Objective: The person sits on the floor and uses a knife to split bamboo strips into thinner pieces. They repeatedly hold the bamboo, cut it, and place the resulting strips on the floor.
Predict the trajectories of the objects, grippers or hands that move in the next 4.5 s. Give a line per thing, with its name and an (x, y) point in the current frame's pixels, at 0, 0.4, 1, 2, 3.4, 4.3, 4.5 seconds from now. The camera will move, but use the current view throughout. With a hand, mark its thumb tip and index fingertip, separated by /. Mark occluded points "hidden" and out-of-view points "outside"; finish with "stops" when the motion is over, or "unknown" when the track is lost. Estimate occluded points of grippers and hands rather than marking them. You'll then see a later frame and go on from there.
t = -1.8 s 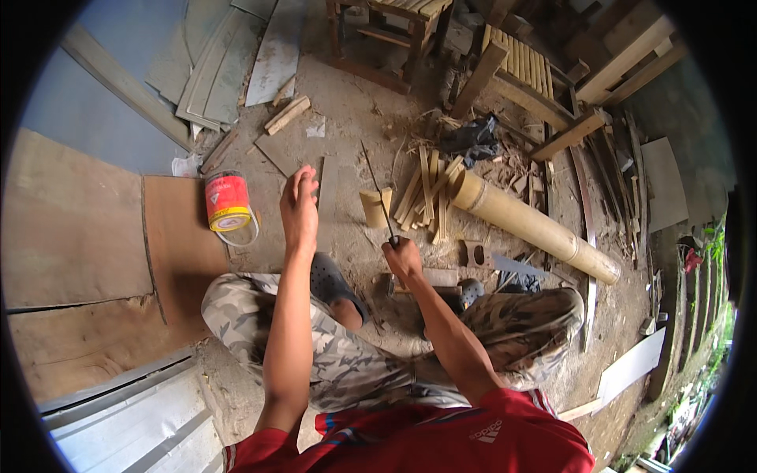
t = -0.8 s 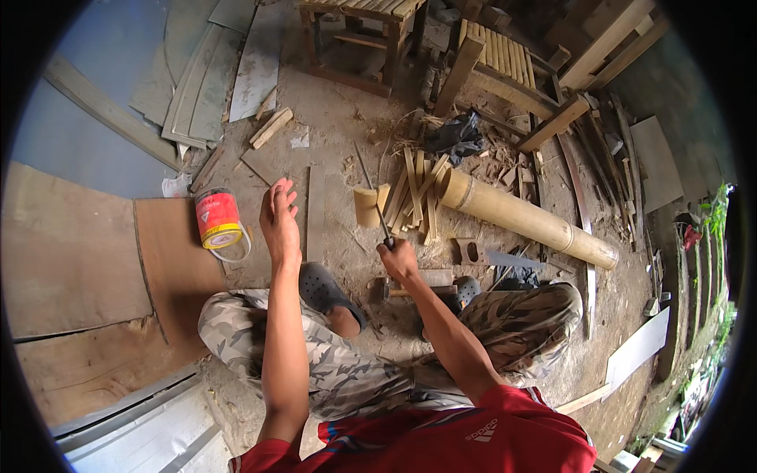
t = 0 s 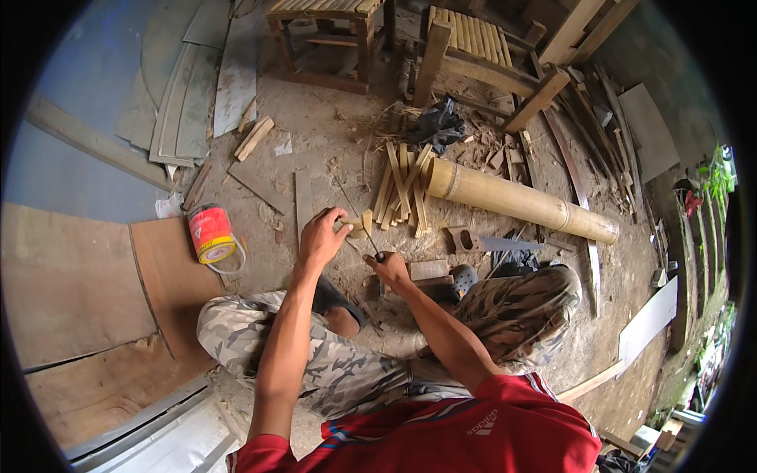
long knife with wooden handle: (361, 225) (357, 228) (390, 249) (390, 226) (397, 220) (367, 245) (365, 245)
bamboo piece, split down to a slat: (352, 225) (352, 227) (346, 226) (334, 225) (353, 239) stops
thin bamboo strip: hidden (363, 226) (399, 252) (383, 244) hidden hidden hidden
left hand: (349, 227)/(344, 212) (350, 228)/(344, 219) (336, 224)/(328, 215) (324, 220)/(316, 211) (353, 237)/(346, 229) (356, 240)/(354, 237) (355, 240)/(354, 237)
right hand: (365, 260)/(380, 268) (370, 272)/(383, 277) (389, 274)/(397, 277) (415, 258)/(416, 255) (404, 274)/(412, 274) (384, 298)/(395, 295) (384, 298)/(395, 293)

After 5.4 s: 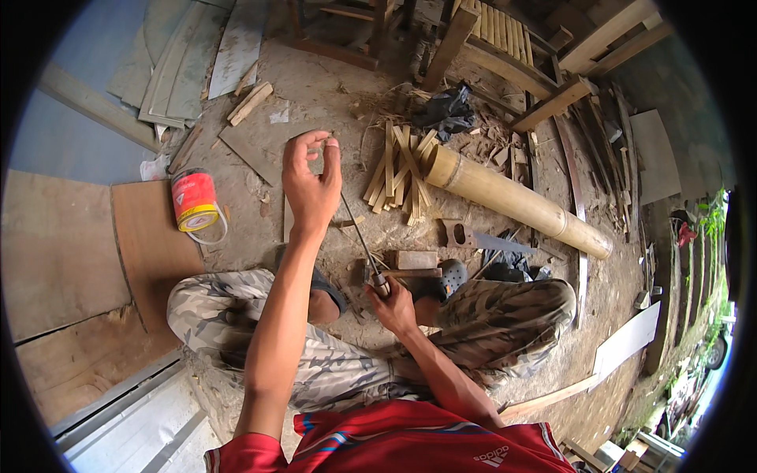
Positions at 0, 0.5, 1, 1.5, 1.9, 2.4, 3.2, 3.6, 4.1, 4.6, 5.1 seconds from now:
long knife with wooden handle: (357, 231) (356, 230) (355, 229) (357, 230) (365, 246) (366, 246) (359, 210) (346, 203) (341, 188) (344, 151) (348, 153)
bamboo piece, split down to a slat: (352, 221) (351, 221) (351, 222) (351, 224) hidden hidden (352, 212) (347, 206) (344, 189) (324, 154) (330, 160)
left hand: (333, 149)/(326, 141) (346, 220)/(348, 221) (345, 221)/(347, 220) (340, 217)/(347, 219) (361, 161)/(355, 140) (412, 185)/(426, 143) (300, 167)/(292, 150) (280, 189)/(278, 177) (277, 189)/(280, 180) (265, 189)/(268, 181) (264, 188)/(267, 181)
right hand: (367, 287)/(380, 284) (368, 288)/(380, 287) (369, 288)/(382, 287) (368, 290)/(379, 286) (370, 290)/(382, 288) (372, 286)/(382, 282) (371, 273)/(383, 273) (365, 253)/(377, 256) (366, 241)/(375, 244) (349, 235)/(362, 243) (355, 231)/(366, 238)

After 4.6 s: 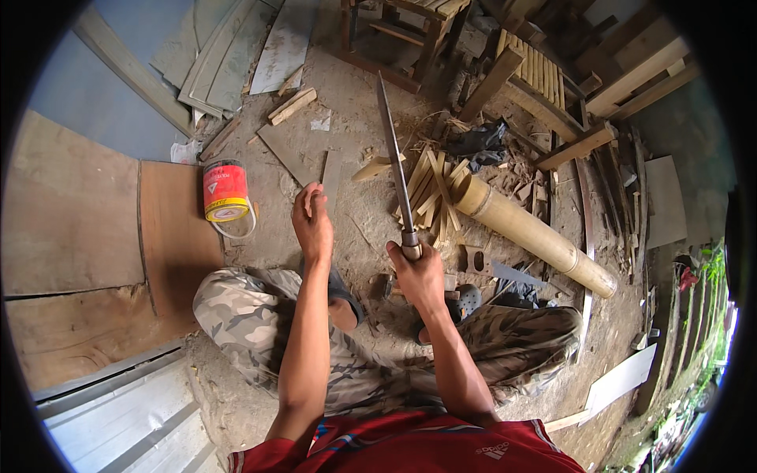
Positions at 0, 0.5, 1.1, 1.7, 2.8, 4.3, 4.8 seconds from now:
long knife with wooden handle: (396, 169) (397, 171) (395, 221) (382, 204) (388, 199) (421, 263) (441, 256)
bamboo piece, split down to a slat: (376, 168) (379, 175) (388, 203) (380, 206) (384, 197) (400, 322) (399, 308)
left hand: (314, 192)/(315, 184) (314, 190)/(314, 184) (314, 188)/(314, 181) (316, 186)/(317, 180) (318, 192)/(320, 184) (384, 291)/(379, 299) (404, 297)/(390, 295)
right hand: (391, 249)/(399, 259) (395, 246)/(402, 254) (393, 255)/(398, 259) (394, 253)/(400, 256) (390, 257)/(396, 258) (416, 285)/(421, 288) (429, 295)/(435, 297)

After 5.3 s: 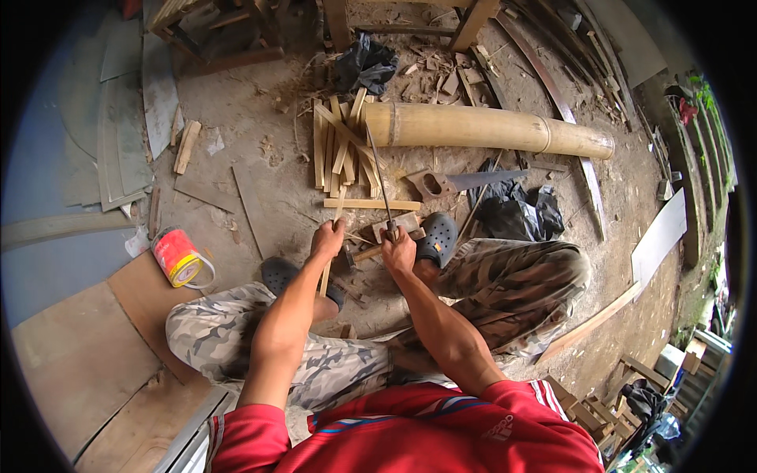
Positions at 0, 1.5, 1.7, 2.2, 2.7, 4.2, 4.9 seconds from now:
long knife with wooden handle: (381, 184) (388, 130) (424, 123) (469, 31) (540, 48) (526, 48) (527, 46)
bamboo piece, split down to a slat: (332, 240) (330, 176) (369, 160) (412, 36) outside outside outside
left hand: (343, 220)/(338, 230) (320, 144)/(326, 137) (363, 129)/(370, 128) (425, 61)/(413, 62) outside outside outside
right hand: (381, 231)/(392, 236) (359, 219)/(364, 212) (395, 221)/(402, 210) (468, 108)/(473, 114) (530, 99)/(531, 110) stops

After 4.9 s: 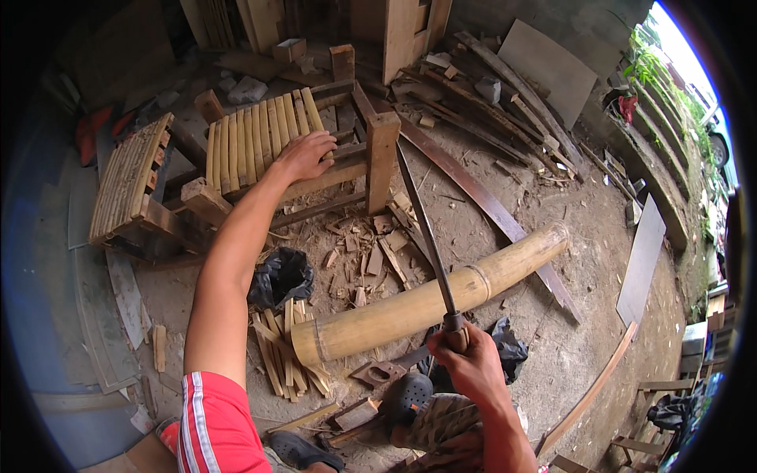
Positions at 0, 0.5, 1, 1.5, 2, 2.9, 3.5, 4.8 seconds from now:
long knife with wooden handle: (431, 248) (427, 248) (422, 257) (422, 256) (419, 253) (329, 359) (271, 418) (276, 441)
bamboo piece, split down to a slat: (316, 122) (314, 120) (312, 121) (312, 120) (318, 141) (323, 444) outside (260, 441)
left hand: (331, 162)/(333, 146) (322, 163)/(328, 147) (318, 161)/(323, 149) (320, 143)/(301, 146) (318, 143)/(305, 147) (315, 461)/(316, 457) outside (250, 450)/(256, 443)
right hand: (433, 344)/(440, 343) (427, 343)/(437, 342) (430, 349)/(442, 348) (430, 352)/(441, 348) (427, 351)/(440, 349) (389, 401)/(405, 380) (332, 432)/(337, 413) (311, 470)/(322, 458)

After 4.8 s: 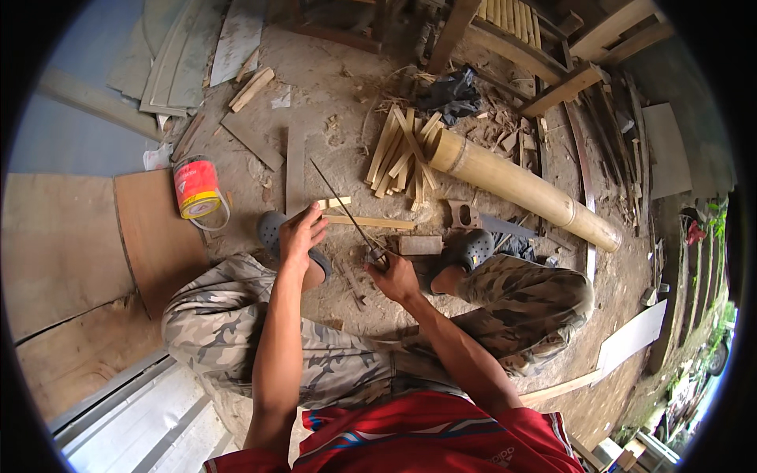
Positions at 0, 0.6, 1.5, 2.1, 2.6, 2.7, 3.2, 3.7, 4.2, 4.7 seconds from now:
long knife with wooden handle: (348, 213) (334, 218) (329, 218) (331, 216) (333, 216) (337, 215) (357, 214) (367, 213) (372, 181) (379, 106)
bamboo piece, split down to a slat: (331, 203) (334, 200) (332, 201) (334, 203) (335, 203) (338, 202) (327, 228) (343, 236) (345, 202) (342, 136)
left hand: (316, 204)/(317, 207) (313, 203)/(318, 205) (310, 205)/(317, 210) (316, 205)/(321, 210) (304, 191)/(290, 180) (303, 172)/(277, 151) (305, 150)/(270, 140) (347, 269)/(328, 256) (347, 223)/(347, 227) (323, 163)/(353, 152)
right hand: (364, 263)/(378, 259) (365, 267)/(373, 262) (365, 266)/(374, 259) (366, 264)/(374, 259) (369, 264)/(376, 252) (371, 264)/(377, 253) (379, 262)/(387, 260) (384, 259)/(391, 257) (398, 232)/(408, 235) (444, 207)/(453, 188)

